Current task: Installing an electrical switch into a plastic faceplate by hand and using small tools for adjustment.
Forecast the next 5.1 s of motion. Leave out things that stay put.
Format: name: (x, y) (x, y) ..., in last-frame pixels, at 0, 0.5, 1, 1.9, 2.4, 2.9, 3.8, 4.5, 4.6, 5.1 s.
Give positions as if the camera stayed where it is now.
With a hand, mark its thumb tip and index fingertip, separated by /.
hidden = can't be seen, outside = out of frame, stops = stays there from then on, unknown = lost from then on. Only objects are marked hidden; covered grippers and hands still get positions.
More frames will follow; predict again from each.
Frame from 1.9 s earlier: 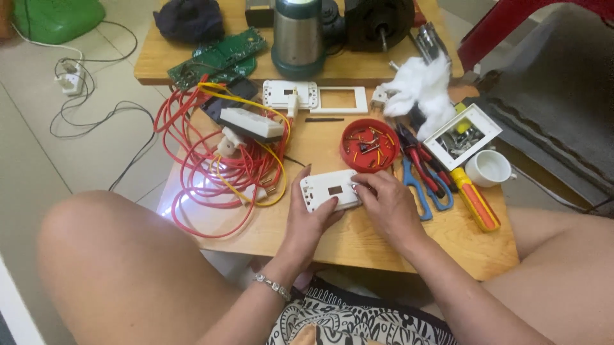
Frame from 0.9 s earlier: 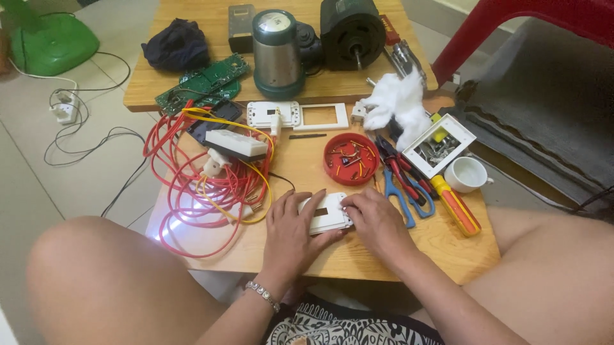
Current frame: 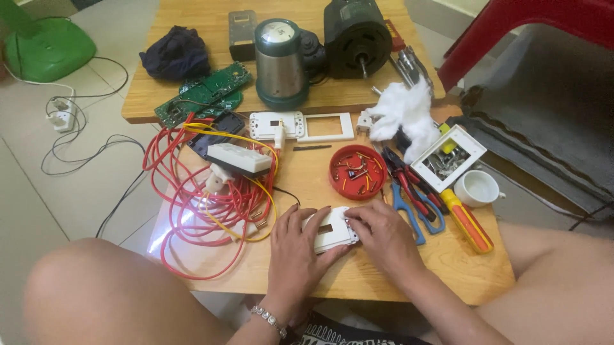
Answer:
small white cotton wad: (346, 219) (347, 222) (349, 224) (346, 218) (347, 214) (350, 218) (353, 224) (355, 225) stops
right hand: (352, 222)/(349, 218) (354, 223)/(352, 223) (355, 226)/(355, 228) (352, 219)/(354, 219) (352, 216)/(355, 215) (355, 220)/(356, 222) (358, 228)/(360, 229) (360, 230)/(363, 230) stops

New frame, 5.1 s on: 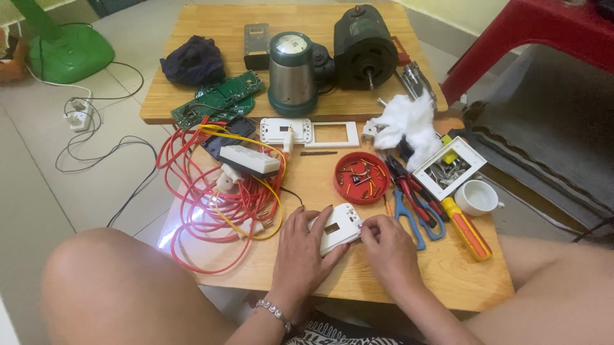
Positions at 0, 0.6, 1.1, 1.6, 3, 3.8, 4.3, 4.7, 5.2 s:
small white cotton wad: (361, 227) (355, 229) (353, 229) (348, 222) (340, 224) (342, 218) (340, 216) (340, 216) (352, 218)
left hand: (345, 244)/(329, 208) (350, 245)/(325, 208) (349, 245)/(326, 204) (357, 255)/(325, 203) (349, 254)/(326, 202) (349, 252)/(327, 202) (358, 257)/(325, 203) (359, 260)/(326, 204) (361, 261)/(325, 206)
right hand: (364, 230)/(367, 232) (359, 232)/(362, 233) (356, 231)/(358, 230) (352, 226)/(353, 227) (343, 233)/(341, 227) (347, 224)/(342, 217) (348, 222)/(345, 215) (347, 222)/(342, 216) (357, 224)/(354, 218)

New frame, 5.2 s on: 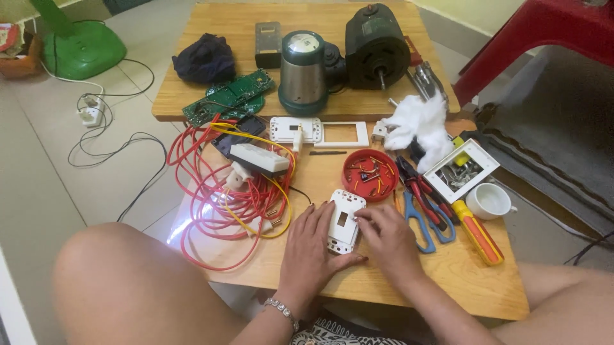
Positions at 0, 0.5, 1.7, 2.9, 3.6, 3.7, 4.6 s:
small white cotton wad: (356, 217) (358, 217) (359, 212) (365, 228) (362, 235) (366, 233) (371, 233)
left hand: (364, 260)/(329, 204) (364, 263)/(330, 203) (359, 252)/(331, 207) (360, 250)/(326, 199) (360, 253)/(334, 199) (361, 252)/(338, 208) (359, 245)/(331, 214)
right hand: (360, 223)/(358, 217) (363, 221)/(361, 217) (365, 218)/(363, 212) (371, 236)/(370, 234) (368, 243)/(367, 240) (372, 239)/(371, 236) (376, 238)/(374, 234)

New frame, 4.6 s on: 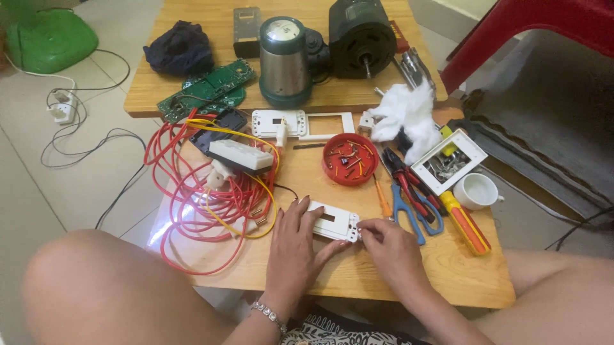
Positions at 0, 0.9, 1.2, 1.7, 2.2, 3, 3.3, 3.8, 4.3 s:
small white cotton wad: (359, 230) (361, 222) (360, 216) (366, 218) (364, 212) (359, 209) (359, 210) (359, 211) (367, 214)
left hand: (347, 243)/(317, 212) (346, 243)/(317, 214) (348, 242)/(317, 213) (342, 233)/(321, 203) (344, 235)/(325, 207) (345, 233)/(330, 211) stops
right hand: (364, 235)/(362, 230) (367, 226)/(361, 213) (366, 221)/(362, 212) (372, 224)/(371, 209) (366, 217)/(364, 209) (362, 211)/(364, 210) (360, 212)/(365, 213) (363, 215)/(364, 211) (369, 214)/(369, 209)

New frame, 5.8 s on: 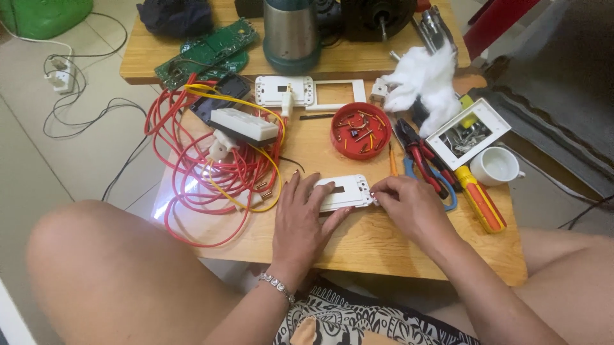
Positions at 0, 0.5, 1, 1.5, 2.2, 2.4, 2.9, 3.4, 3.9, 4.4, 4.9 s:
small white cotton wad: (373, 196) (365, 177) (368, 192) (366, 205) (355, 193) (354, 191) (354, 194) (357, 178) (346, 173) (339, 171) (335, 183)
left hand: (352, 210)/(331, 188) (351, 210)/(330, 190) (350, 211)/(329, 189) (350, 209)/(329, 187) (350, 210)/(328, 173) (351, 210)/(320, 170) (350, 211)/(320, 172) (348, 212)/(325, 170) (348, 211)/(319, 168) (349, 215)/(305, 161) (349, 218)/(308, 164)
right hand: (377, 198)/(373, 195) (371, 181)/(365, 176) (376, 192)/(368, 188) (371, 208)/(365, 205) (359, 192)/(357, 187) (358, 190)/(355, 187) (358, 193)/(356, 190) (360, 184)/(356, 177) (350, 176)/(349, 168) (342, 176)/(342, 171) (339, 185)/(335, 179)

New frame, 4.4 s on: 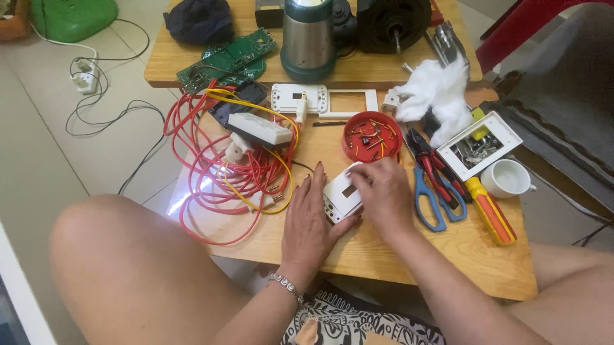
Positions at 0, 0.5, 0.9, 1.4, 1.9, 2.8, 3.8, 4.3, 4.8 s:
small white cotton wad: (349, 175) (345, 187) (351, 190) (359, 195) (364, 181) (368, 186) (367, 183) (358, 188) (353, 212)
left hand: (358, 218)/(316, 164) (359, 222)/(320, 167) (357, 224)/(328, 173) (358, 222)/(330, 175) (359, 221)/(331, 177) (353, 221)/(334, 178) (362, 226)/(334, 177) (355, 222)/(328, 177) (350, 222)/(324, 182)
right hand: (352, 180)/(352, 175) (349, 189)/(345, 182) (338, 204)/(335, 199) (361, 199)/(361, 194) (365, 184)/(366, 180) (374, 189)/(373, 184) (372, 187)/(371, 180) (363, 191)/(359, 186) (360, 218)/(355, 212)

